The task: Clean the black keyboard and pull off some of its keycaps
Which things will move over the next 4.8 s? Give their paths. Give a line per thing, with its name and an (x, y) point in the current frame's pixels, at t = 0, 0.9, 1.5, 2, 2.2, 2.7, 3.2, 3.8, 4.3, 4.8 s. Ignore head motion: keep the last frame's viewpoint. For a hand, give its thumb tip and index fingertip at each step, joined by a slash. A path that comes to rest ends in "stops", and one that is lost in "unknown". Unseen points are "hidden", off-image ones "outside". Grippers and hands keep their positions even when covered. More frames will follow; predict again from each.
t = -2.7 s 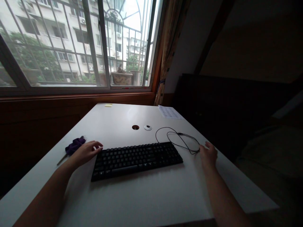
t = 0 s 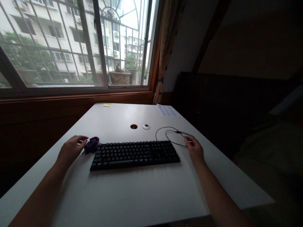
beige toothbrush: hidden (75, 147) (80, 145) (98, 142) (104, 144) (113, 147) (120, 147) (124, 146) (124, 148) (135, 146)
left hand: (86, 141)/(87, 140) (78, 148)/(72, 149) (83, 149)/(76, 153) (100, 143)/(98, 146) (106, 145)/(105, 148) (114, 149)/(114, 149) (112, 144)/(112, 144) (110, 143)/(109, 143) (114, 148)/(114, 148) (97, 141)/(99, 140)
right hand: (185, 140)/(185, 137) (185, 140)/(184, 137) (186, 140)/(185, 136) (180, 142)/(178, 140) (165, 147)/(161, 146) (125, 161)/(125, 158) (133, 156)/(131, 157) (139, 151)/(137, 153) (137, 152)/(133, 149) (141, 147)/(140, 148)

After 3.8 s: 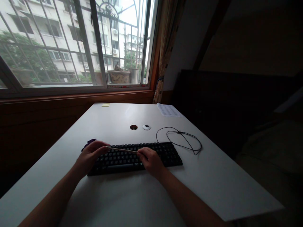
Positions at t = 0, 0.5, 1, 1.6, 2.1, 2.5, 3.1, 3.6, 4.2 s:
beige toothbrush: (123, 150) (123, 153) (135, 151) (131, 147) (112, 145) (124, 145) (169, 143) (149, 138) (115, 145)
left hand: (108, 147)/(107, 147) (112, 152)/(112, 151) (95, 144)/(97, 143) (93, 160)/(98, 146) (93, 170)/(100, 143) (93, 172)/(100, 143) (92, 170)/(101, 143) (90, 174)/(99, 143) (92, 173)/(99, 143)
right hand: (139, 154)/(137, 156) (137, 156)/(133, 152) (141, 150)/(140, 150) (138, 149)/(134, 147) (119, 146)/(111, 146) (132, 145)/(123, 146) (174, 142)/(171, 143) (153, 138)/(150, 138) (118, 148)/(116, 145)

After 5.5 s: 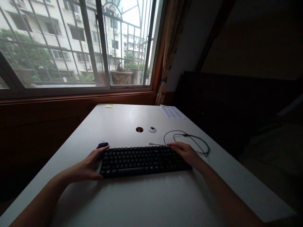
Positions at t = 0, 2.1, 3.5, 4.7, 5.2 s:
beige toothbrush: (165, 145) (188, 148) (177, 137) (176, 134) (178, 134)
right hand: (171, 146)/(167, 145) (194, 147)/(192, 149) (185, 131)/(181, 134) (190, 130)/(183, 132) (187, 130)/(181, 132)

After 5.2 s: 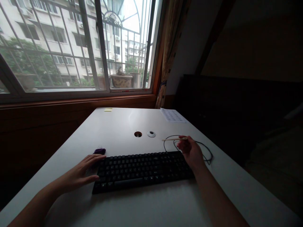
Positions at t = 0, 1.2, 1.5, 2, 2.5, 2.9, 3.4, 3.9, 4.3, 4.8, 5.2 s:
beige toothbrush: (177, 139) (165, 143) (159, 148) (157, 149) (155, 151) (153, 152) (151, 153) (147, 155) (147, 153) (130, 156) (118, 158)
left hand: (97, 176)/(105, 158) (98, 161)/(103, 157) (98, 161)/(102, 158) (100, 161)/(103, 158) (101, 161)/(103, 159) (101, 162)/(103, 159) (101, 161)/(103, 159) (101, 161)/(103, 159) (100, 162)/(104, 158) (96, 185)/(103, 153) (96, 195)/(104, 153)
right hand: (187, 136)/(181, 138) (181, 140)/(176, 140) (174, 141)/(170, 144) (169, 144)/(167, 147) (166, 147)/(164, 149) (165, 148)/(162, 149) (156, 154)/(157, 154) (154, 158)/(148, 156) (155, 156)/(151, 156) (141, 159)/(131, 156) (130, 160)/(116, 157)

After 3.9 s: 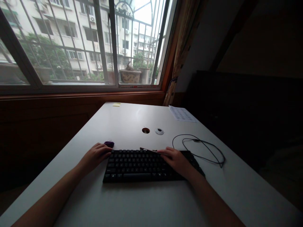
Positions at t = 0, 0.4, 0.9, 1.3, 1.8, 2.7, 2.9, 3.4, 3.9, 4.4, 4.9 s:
beige toothbrush: (155, 151) (155, 149) (138, 151) (126, 152) (136, 152) (182, 153) (188, 153) (153, 150) (124, 152) (153, 153) (193, 156)
left hand: (111, 153)/(112, 152) (110, 154)/(113, 151) (106, 175)/(113, 146) (105, 184)/(114, 146) (104, 182)/(114, 147) (103, 180)/(114, 148) stops
right hand: (162, 155)/(157, 153) (163, 153)/(159, 153) (149, 155)/(139, 151) (139, 154)/(124, 151) (148, 154)/(134, 151) (194, 157)/(178, 153) (202, 158)/(186, 153) (163, 154)/(151, 150) (136, 155)/(123, 152) (165, 157)/(150, 153) (207, 160)/(190, 154)

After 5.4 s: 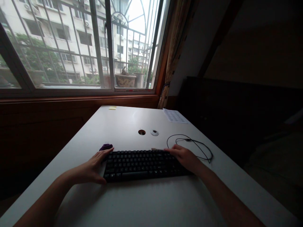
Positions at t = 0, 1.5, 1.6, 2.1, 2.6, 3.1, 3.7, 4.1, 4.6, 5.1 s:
beige toothbrush: (166, 150) (169, 152) (174, 153) (188, 152) (154, 144) (125, 148) (147, 148) (170, 148) (182, 150) (156, 148)
right hand: (175, 154)/(164, 150) (178, 156)/(167, 152) (184, 157)/(172, 153) (199, 156)/(187, 152) (162, 147)/(152, 144) (134, 148)/(124, 148) (157, 147)/(148, 148) (179, 150)/(170, 149) (193, 152)/(181, 150) (165, 150)/(154, 147)

